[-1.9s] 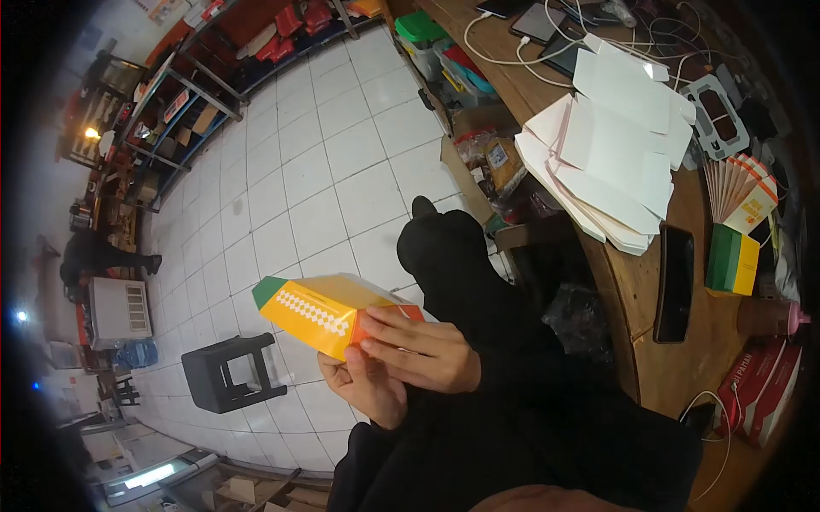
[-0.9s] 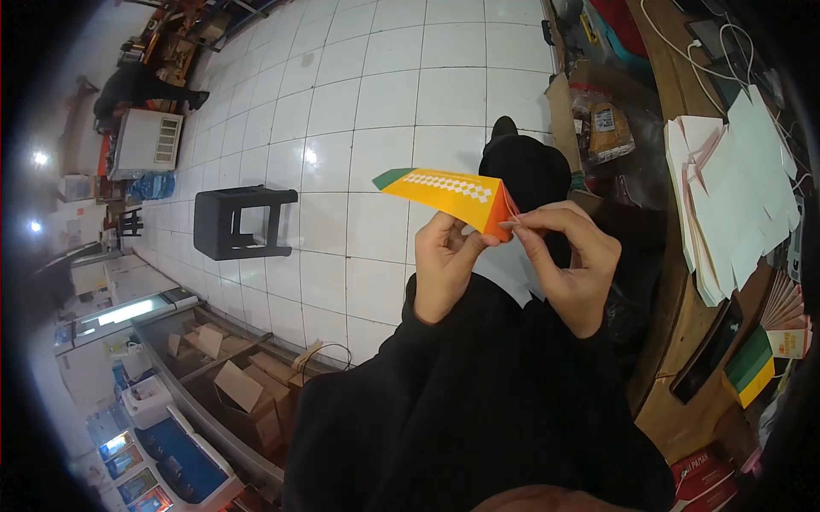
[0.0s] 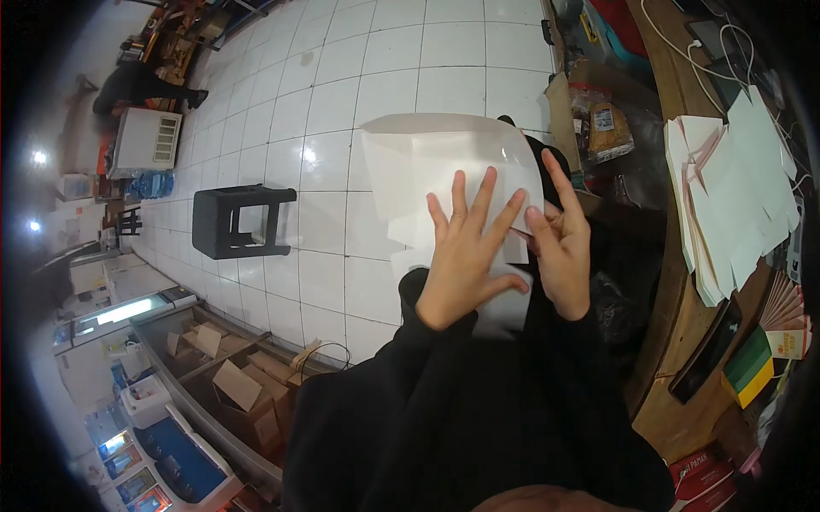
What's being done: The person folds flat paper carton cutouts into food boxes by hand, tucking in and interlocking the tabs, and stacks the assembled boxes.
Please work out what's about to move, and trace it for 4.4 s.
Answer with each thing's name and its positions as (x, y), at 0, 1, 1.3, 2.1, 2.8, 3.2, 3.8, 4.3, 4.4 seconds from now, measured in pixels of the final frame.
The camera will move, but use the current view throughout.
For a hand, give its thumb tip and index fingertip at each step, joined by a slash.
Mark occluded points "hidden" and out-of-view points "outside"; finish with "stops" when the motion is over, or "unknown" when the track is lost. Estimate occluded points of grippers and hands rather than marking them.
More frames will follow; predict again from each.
yellow, orange and green paper food carton: (448, 192) (493, 183) (482, 197) (524, 143) (461, 195) (460, 193) (459, 172) (457, 194) (472, 215)
left hand: (518, 266)/(522, 197) (506, 226)/(503, 215) (509, 238)/(498, 220) (543, 243)/(544, 221) (522, 214)/(517, 212) (526, 223)/(523, 222) (517, 219)/(520, 204) (483, 250)/(478, 237) (472, 235)/(470, 222)
right hand: (534, 207)/(544, 159) (534, 224)/(539, 216) (528, 236)/(533, 229) (565, 200)/(560, 186) (550, 216)/(554, 204) (541, 222)/(548, 218) (529, 234)/(527, 215) (513, 207)/(529, 177) (479, 260)/(496, 175)

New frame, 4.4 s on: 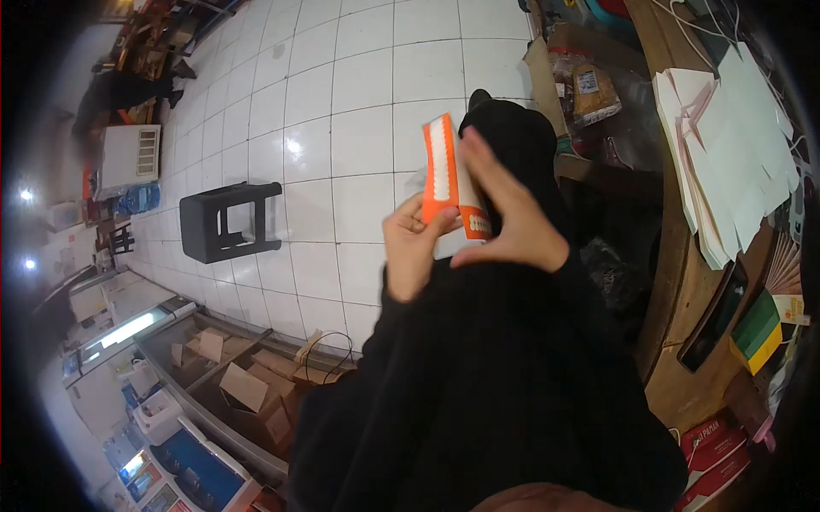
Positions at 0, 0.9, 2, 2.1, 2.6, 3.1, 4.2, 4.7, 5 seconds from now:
yellow, orange and green paper food carton: (451, 186) (470, 183) (476, 196) (476, 192) (468, 189) (456, 182) (422, 186) (435, 200) (433, 211)
left hand: (453, 207)/(451, 194) (445, 206)/(434, 207) (496, 208)/(481, 191) (499, 212)/(484, 192) (493, 223)/(471, 216) (431, 197)/(424, 194) (458, 186)/(428, 173) (472, 192)/(461, 173) (466, 201)/(456, 180)
right hand: (463, 234)/(472, 140) (507, 214)/(507, 206) (513, 213)/(522, 203) (514, 212)/(521, 203) (510, 215)/(515, 207) (477, 231)/(480, 179) (525, 194)/(526, 187) (520, 204)/(520, 197) (511, 198)/(509, 192)

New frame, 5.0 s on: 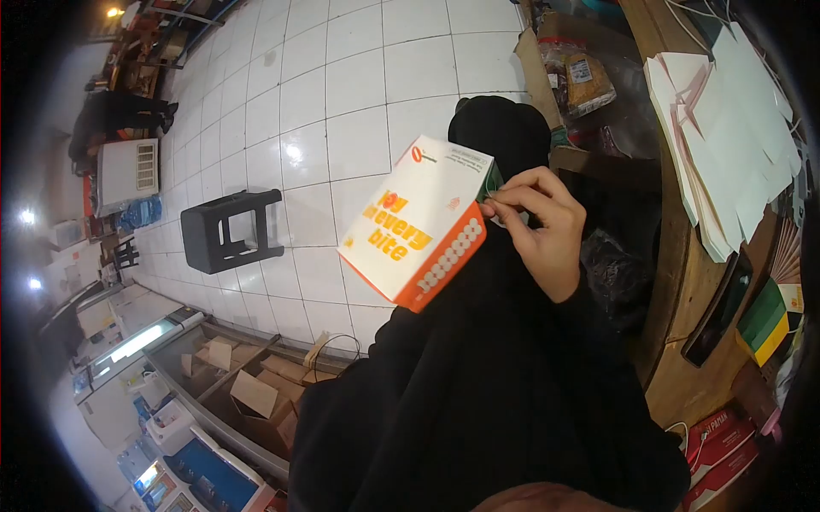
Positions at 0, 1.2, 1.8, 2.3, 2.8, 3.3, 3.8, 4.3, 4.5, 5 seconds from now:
yellow, orange and green paper food carton: (420, 218) (477, 145) (452, 175) (463, 170) (475, 170) (467, 161) (465, 194) (439, 176) (427, 181) (508, 247)
left hand: (454, 205)/(443, 184) (486, 188)/(482, 186) (503, 186)/(499, 182) (506, 180)/(504, 176) (503, 181)/(496, 175) (512, 199)/(506, 192) (503, 207)/(501, 201) (508, 212)/(503, 195) (500, 206)/(494, 192) (408, 211)/(403, 145)
right hand: (500, 200)/(497, 194) (553, 155)/(554, 150) (543, 170)/(544, 168) (540, 169)/(545, 169) (541, 176)/(543, 161) (535, 195)/(537, 187) (530, 201)/(533, 193) (512, 220)/(509, 198) (506, 230)/(501, 206) (552, 206)/(543, 117)

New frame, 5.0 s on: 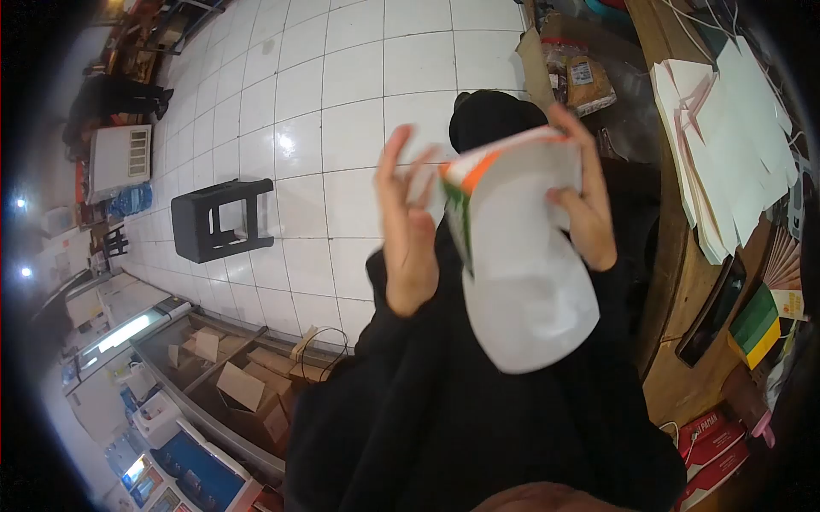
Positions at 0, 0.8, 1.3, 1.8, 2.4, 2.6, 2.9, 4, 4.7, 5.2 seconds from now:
yellow, orange and green paper food carton: (519, 237) (516, 187) (589, 214) (780, 351) (772, 308) (770, 316) stops
yellow, orange and green paper food carton: (744, 138) (744, 138) (744, 138) (744, 138) (744, 138) (744, 138) (747, 138) (492, 186) (402, 145) (433, 177)
left hand: (422, 194)/(413, 130) (469, 180)/(472, 176) (503, 194)/(533, 164) (491, 128)/(527, 114) (481, 140)/(502, 140) (450, 136)/(472, 133) (414, 154)/(435, 150) (509, 250)/(521, 258) (435, 202)/(421, 176) (441, 205)/(426, 180)
right hand: (558, 200)/(553, 112) (570, 173)/(553, 184) (626, 319)/(556, 219) unknown

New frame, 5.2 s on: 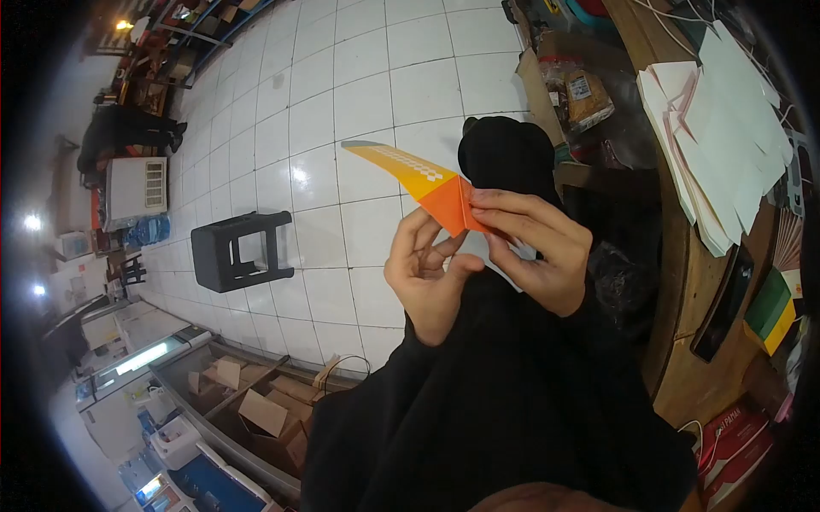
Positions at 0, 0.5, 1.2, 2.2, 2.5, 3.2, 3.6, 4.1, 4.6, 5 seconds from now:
yellow, orange and green paper food carton: (446, 202) (460, 195) (457, 196) (446, 175) (464, 158) (476, 167) (467, 197) (448, 157) (476, 131) (464, 136)
left hand: (454, 226)/(440, 205) (461, 207)/(451, 201) (466, 213)/(460, 189) (517, 242)/(503, 170) (501, 218)/(497, 197) (498, 202)/(496, 198) (497, 212)/(487, 192) (470, 157)/(457, 141) (522, 201)/(513, 193) (520, 195)/(512, 194)
right hand: (491, 228)/(482, 206) (522, 195)/(518, 188) (503, 218)/(501, 206) (521, 189)/(528, 134) (546, 163)/(541, 146) (526, 201)/(530, 190) (513, 208)/(512, 196) (498, 232)/(499, 199) (545, 182)/(546, 181) (545, 190)/(547, 186)

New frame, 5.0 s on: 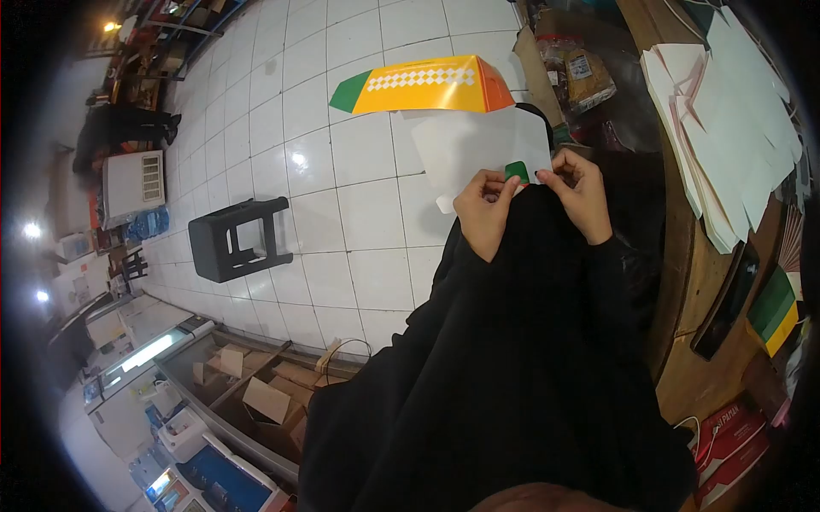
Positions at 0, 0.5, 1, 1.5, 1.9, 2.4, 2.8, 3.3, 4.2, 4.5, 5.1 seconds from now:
yellow, orange and green paper food carton: (455, 118) (427, 135) (418, 177) (427, 144) (425, 140) (441, 181) (456, 175) (457, 181) (464, 201) (462, 203) (397, 167)
left hand: (515, 180)/(506, 179) (514, 190)/(512, 186) (518, 197)/(503, 177) (483, 179)/(486, 162) (466, 208)/(459, 198) (430, 208)/(415, 202) (450, 208)/(435, 202) (467, 214)/(447, 209) (492, 210)/(470, 189) (494, 211)/(466, 192) (357, 218)/(345, 196)
right hand: (541, 175)/(543, 171) (535, 185)/(538, 181) (527, 189)/(527, 182) (507, 193)/(500, 171) (492, 160)/(504, 134) (489, 222)/(484, 213) (507, 218)/(497, 210) (512, 212)/(515, 204) (516, 214)/(519, 198) (503, 215)/(505, 199) (463, 212)/(476, 155)

